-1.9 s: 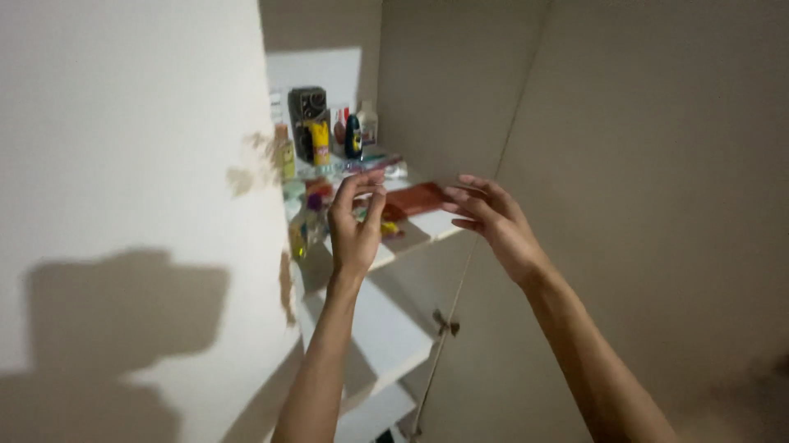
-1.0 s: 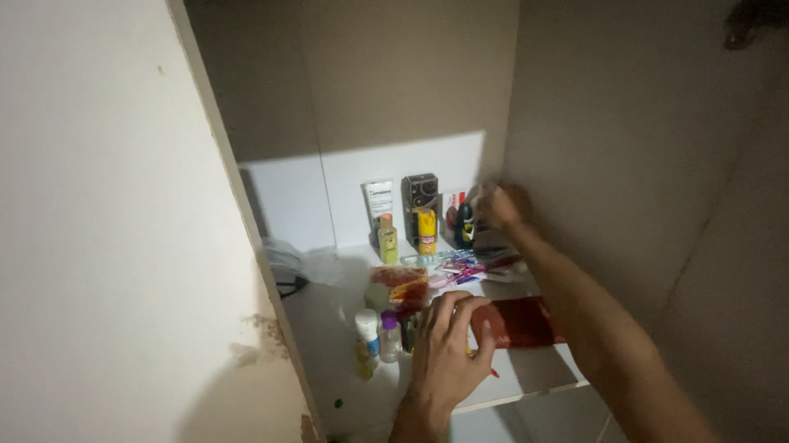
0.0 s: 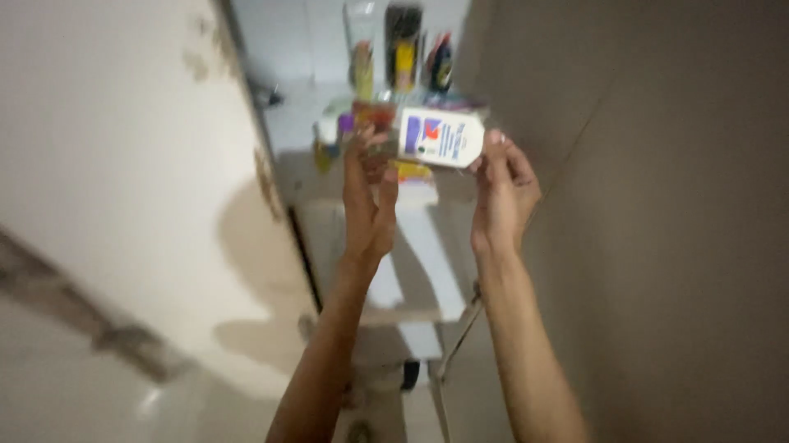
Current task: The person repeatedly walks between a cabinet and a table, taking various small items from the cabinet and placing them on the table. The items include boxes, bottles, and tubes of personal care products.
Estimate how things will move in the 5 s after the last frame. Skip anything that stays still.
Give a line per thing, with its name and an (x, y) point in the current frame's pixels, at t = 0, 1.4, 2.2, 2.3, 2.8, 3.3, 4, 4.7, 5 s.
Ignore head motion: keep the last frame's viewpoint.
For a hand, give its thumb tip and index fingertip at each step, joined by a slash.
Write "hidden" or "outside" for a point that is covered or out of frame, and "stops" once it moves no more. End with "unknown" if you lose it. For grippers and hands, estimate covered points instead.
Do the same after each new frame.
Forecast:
small bottle with white and purple label: (441, 137) outside hidden hidden hidden hidden hidden hidden hidden
left hand: (392, 172)/(367, 134) outside unknown
right hand: (494, 140)/(485, 144) outside outside unknown

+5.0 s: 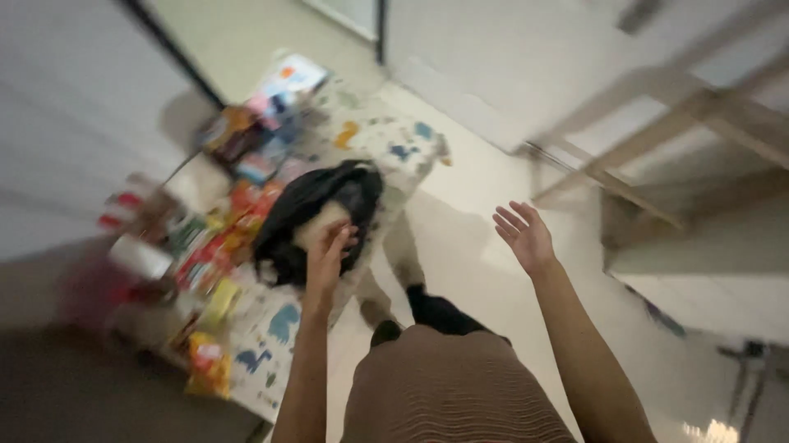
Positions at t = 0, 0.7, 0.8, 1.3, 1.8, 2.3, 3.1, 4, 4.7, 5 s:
left hand: (343, 233)/(347, 223) (637, 284)/(635, 271) (702, 295)/(699, 282) outside outside outside unknown
right hand: (526, 206)/(511, 204) (785, 355)/(755, 334) outside outside outside outside unknown

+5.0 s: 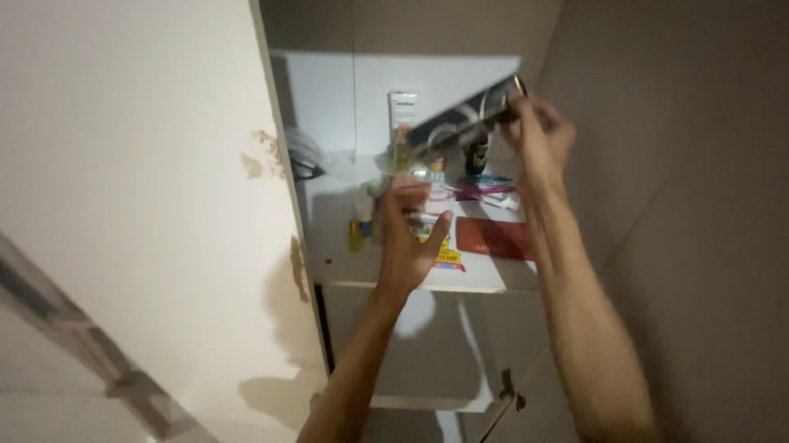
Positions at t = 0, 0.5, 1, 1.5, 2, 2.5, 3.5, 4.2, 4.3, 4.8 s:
black box with swirl pattern: (464, 118) (339, 430) outside hidden hidden hidden hidden hidden hidden hidden
left hand: (449, 215)/(418, 187) outside outside unknown
right hand: (521, 94)/(520, 96) (383, 400)/(377, 376) outside unknown

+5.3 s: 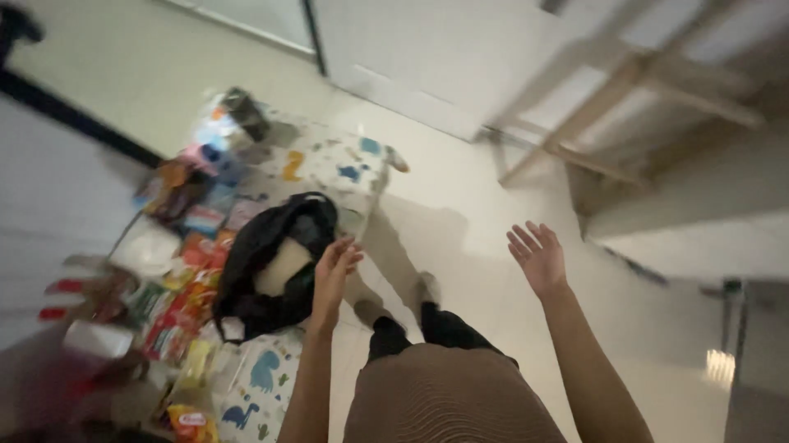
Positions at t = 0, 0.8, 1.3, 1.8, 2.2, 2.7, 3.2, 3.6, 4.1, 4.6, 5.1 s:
left hand: (349, 250)/(353, 240) (629, 274)/(619, 264) outside outside outside outside unknown
right hand: (544, 226)/(528, 223) outside outside outside outside outside unknown

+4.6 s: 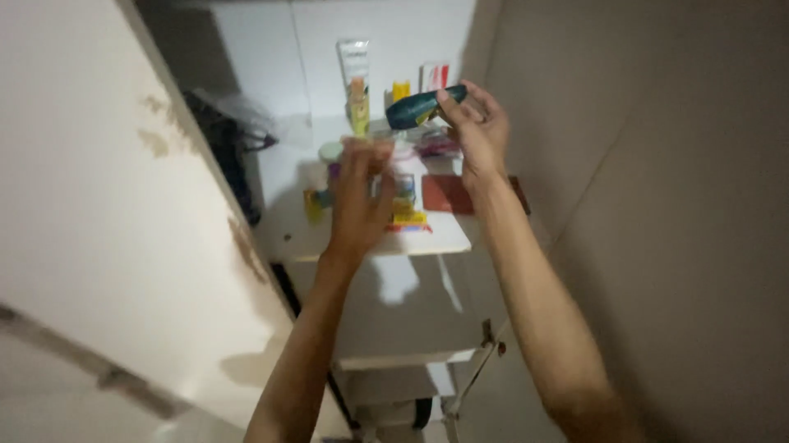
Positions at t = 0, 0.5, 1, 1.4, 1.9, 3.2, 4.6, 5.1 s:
dark teal roll-on bottle: (423, 107) (358, 383) outside outside outside hidden hidden hidden
left hand: (389, 171)/(387, 149) (350, 401)/(330, 363) outside outside unknown
right hand: (446, 100)/(464, 84) (371, 369)/(373, 345) outside outside outside unknown

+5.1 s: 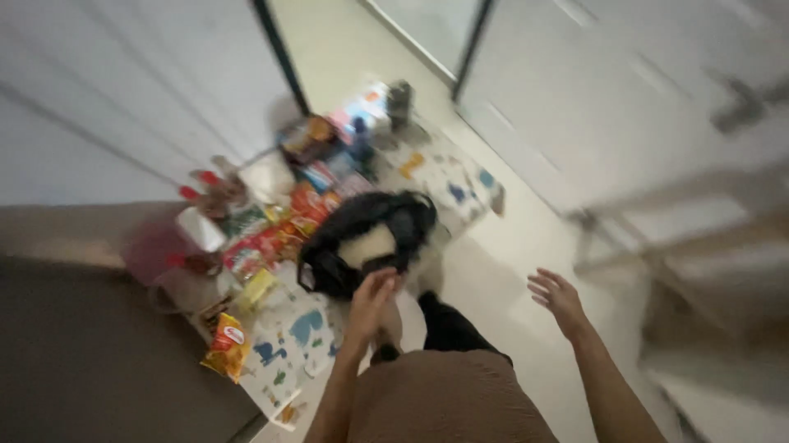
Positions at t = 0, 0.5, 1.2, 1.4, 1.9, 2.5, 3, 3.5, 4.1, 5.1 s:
left hand: (391, 279)/(395, 269) (497, 359)/(501, 348) outside outside outside outside outside unknown
right hand: (543, 279)/(538, 272) outside/(628, 427) outside outside outside outside unknown

